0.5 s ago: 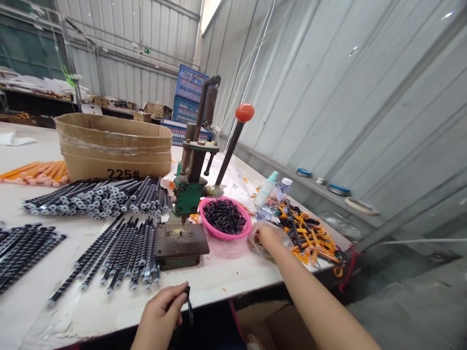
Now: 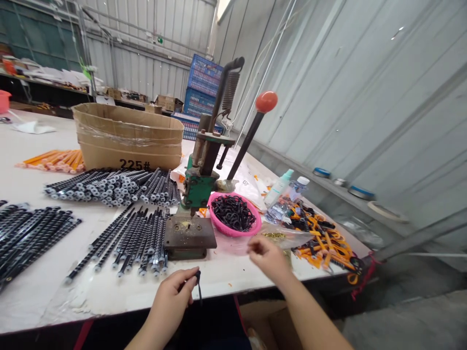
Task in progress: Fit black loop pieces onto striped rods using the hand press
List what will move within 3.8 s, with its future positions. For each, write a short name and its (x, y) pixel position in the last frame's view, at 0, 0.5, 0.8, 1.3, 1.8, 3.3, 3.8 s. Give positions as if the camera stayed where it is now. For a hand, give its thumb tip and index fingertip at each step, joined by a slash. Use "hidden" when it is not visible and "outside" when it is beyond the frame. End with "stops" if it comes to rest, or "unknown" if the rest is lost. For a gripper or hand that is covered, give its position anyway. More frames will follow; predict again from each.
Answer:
black striped rod: hidden (160, 312) (158, 312) (160, 321) (153, 338) hidden hidden
black loop piece: (199, 288) (203, 279) (203, 281) (204, 285) (204, 285) (190, 223) (195, 227)
left hand: (194, 277)/(200, 270) (198, 282)/(205, 268) (199, 283)/(203, 271) (198, 285)/(203, 276) (199, 288)/(205, 278) (177, 227)/(187, 224) (175, 227)/(185, 224)
right hand: (250, 251)/(246, 247) (205, 282)/(206, 270) (203, 286)/(209, 269) (208, 286)/(213, 278) (211, 291)/(205, 291) (195, 227)/(186, 225) (322, 84)/(260, 104)

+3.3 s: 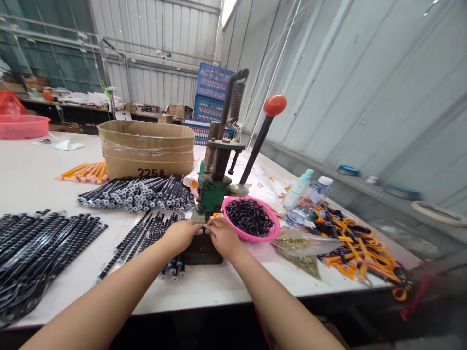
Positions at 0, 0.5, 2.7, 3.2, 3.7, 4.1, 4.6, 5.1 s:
black striped rod: hidden hidden hidden hidden hidden (165, 267) (196, 304) (212, 314)
right hand: (211, 231)/(202, 229) (335, 82)/(270, 107) unknown

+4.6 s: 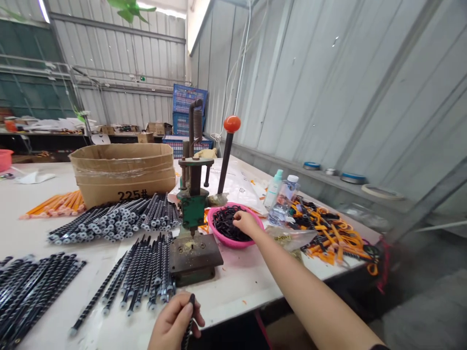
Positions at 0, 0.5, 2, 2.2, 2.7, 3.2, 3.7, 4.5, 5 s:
black striped rod: (187, 332) (205, 340) hidden hidden hidden hidden hidden hidden hidden
black loop piece: hidden hidden (225, 314) (239, 311) (234, 260) (231, 230) stops
left hand: (194, 301)/(199, 311) (210, 310)/(211, 312) (204, 297)/(204, 289) (199, 295)/(198, 291) (195, 294)/(194, 289) (199, 298)/(200, 293) (199, 295)/(200, 291) (208, 309)/(213, 295) (210, 316)/(214, 300)
right hand: (231, 219)/(233, 220) (239, 210)/(238, 209) (219, 318)/(215, 296) (229, 318)/(225, 307) unknown

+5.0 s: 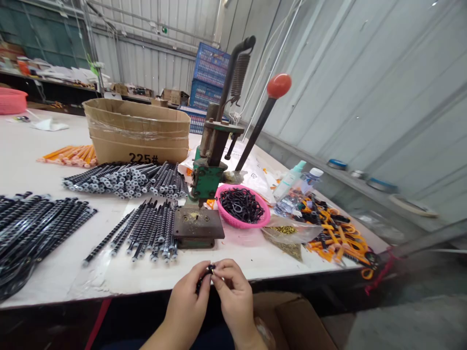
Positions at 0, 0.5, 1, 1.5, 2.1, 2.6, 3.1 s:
black loop piece: (212, 269) (214, 272) (204, 229) (199, 214) (198, 214) (199, 215) (204, 216)
left hand: (206, 275)/(211, 263) (208, 279)/(212, 267) (197, 232)/(198, 233) (189, 215)/(195, 212) (187, 214)/(194, 213) (187, 216)/(195, 213) (182, 218)/(194, 212)
right hand: (213, 274)/(213, 276) (215, 276)/(216, 279) (208, 229)/(204, 228) (200, 213)/(196, 213) (200, 212)/(196, 212) (201, 213)/(197, 213) (303, 88)/(281, 86)

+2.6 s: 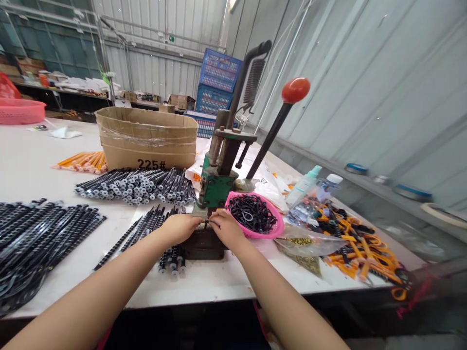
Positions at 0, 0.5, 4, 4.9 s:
left hand: (196, 224)/(204, 222) (190, 226)/(203, 221) (138, 223)/(137, 218) (199, 236)/(193, 243)
right hand: (210, 222)/(206, 222) (326, 92)/(298, 90) unknown

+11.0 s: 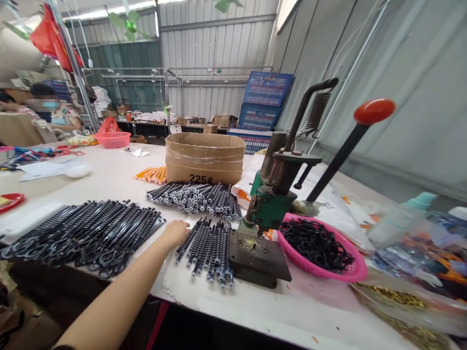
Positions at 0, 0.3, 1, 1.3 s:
black striped rod: hidden hidden (236, 289) (261, 312)
left hand: (188, 229)/(187, 225) (200, 221)/(198, 218) (249, 263)/(248, 270) (272, 281)/(269, 293)

